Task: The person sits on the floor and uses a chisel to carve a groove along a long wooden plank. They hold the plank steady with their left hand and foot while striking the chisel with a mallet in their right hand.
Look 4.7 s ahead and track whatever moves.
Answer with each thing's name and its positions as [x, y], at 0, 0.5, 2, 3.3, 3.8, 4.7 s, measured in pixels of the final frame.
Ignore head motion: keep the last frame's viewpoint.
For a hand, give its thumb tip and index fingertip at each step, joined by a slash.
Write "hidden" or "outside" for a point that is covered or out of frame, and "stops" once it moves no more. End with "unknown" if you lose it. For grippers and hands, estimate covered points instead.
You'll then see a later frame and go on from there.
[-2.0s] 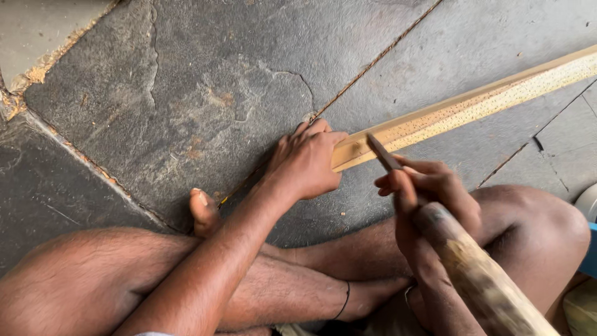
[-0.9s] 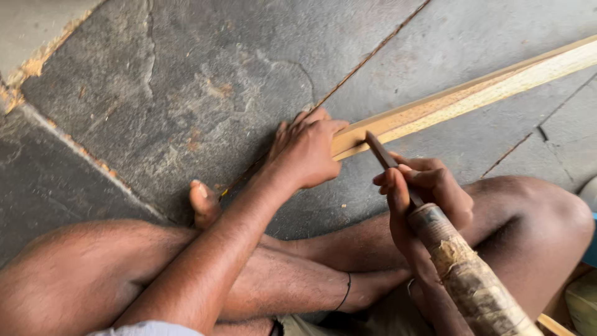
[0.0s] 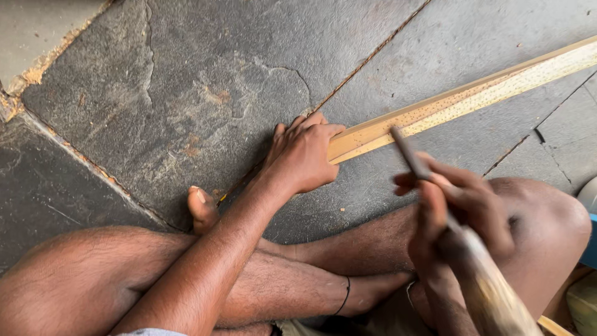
wooden-handled chisel: [467, 258] [450, 235] [443, 229] [454, 237] [486, 287] [457, 242]
right hand: [418, 175]/[419, 180] [423, 165]/[429, 168] [420, 169]/[424, 175] [419, 169]/[427, 169] [433, 181]/[438, 180] [409, 171]/[420, 177]

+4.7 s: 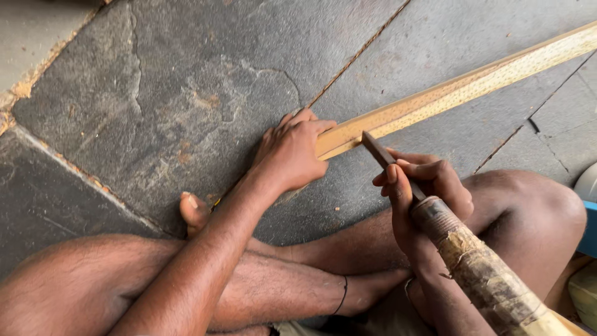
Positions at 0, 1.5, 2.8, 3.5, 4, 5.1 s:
wooden-handled chisel: [446, 230] [427, 221] [457, 221] [444, 224] [475, 267] [476, 219]
left hand: [316, 160]/[330, 125] [314, 158]/[330, 123] [315, 161]/[330, 124] [313, 160]/[328, 123] [314, 157]/[328, 122] [321, 168]/[322, 144]
right hand: [394, 162]/[407, 167] [383, 157]/[392, 156] [411, 127]/[408, 120] [406, 156]/[414, 162] [416, 165]/[424, 163] [399, 167]/[413, 164]

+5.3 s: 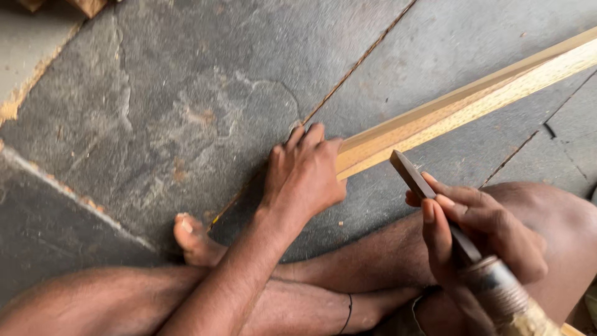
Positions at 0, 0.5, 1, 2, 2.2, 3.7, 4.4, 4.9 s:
wooden-handled chisel: [499, 291] [468, 265] [467, 255] [467, 249] [470, 250] [482, 261] [493, 278] [485, 264]
left hand: [331, 171]/[333, 145] [334, 167]/[336, 145] [334, 169]/[338, 142] [334, 166]/[341, 143] [334, 172]/[338, 138] stops
right hand: [419, 190]/[437, 192] [415, 185]/[429, 193] [413, 180]/[425, 186] [418, 173]/[433, 176] [417, 167]/[432, 171] [426, 172]/[441, 180] [438, 180]/[443, 179] [431, 180]/[444, 178]

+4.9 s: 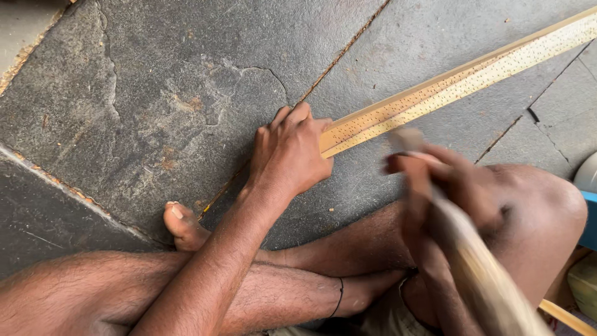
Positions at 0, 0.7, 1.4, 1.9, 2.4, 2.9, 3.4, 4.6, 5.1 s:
wooden-handled chisel: [462, 241] [477, 252] [480, 259] [456, 222] [467, 234] [482, 254] [454, 226] [471, 231] [482, 239]
right hand: [409, 164]/[422, 162] [425, 148]/[425, 134] [425, 167]/[436, 158] [413, 148]/[411, 149] [421, 162]/[434, 162] [432, 152]/[439, 146] [407, 157]/[419, 161] [421, 140]/[429, 129] [436, 146]/[449, 139]

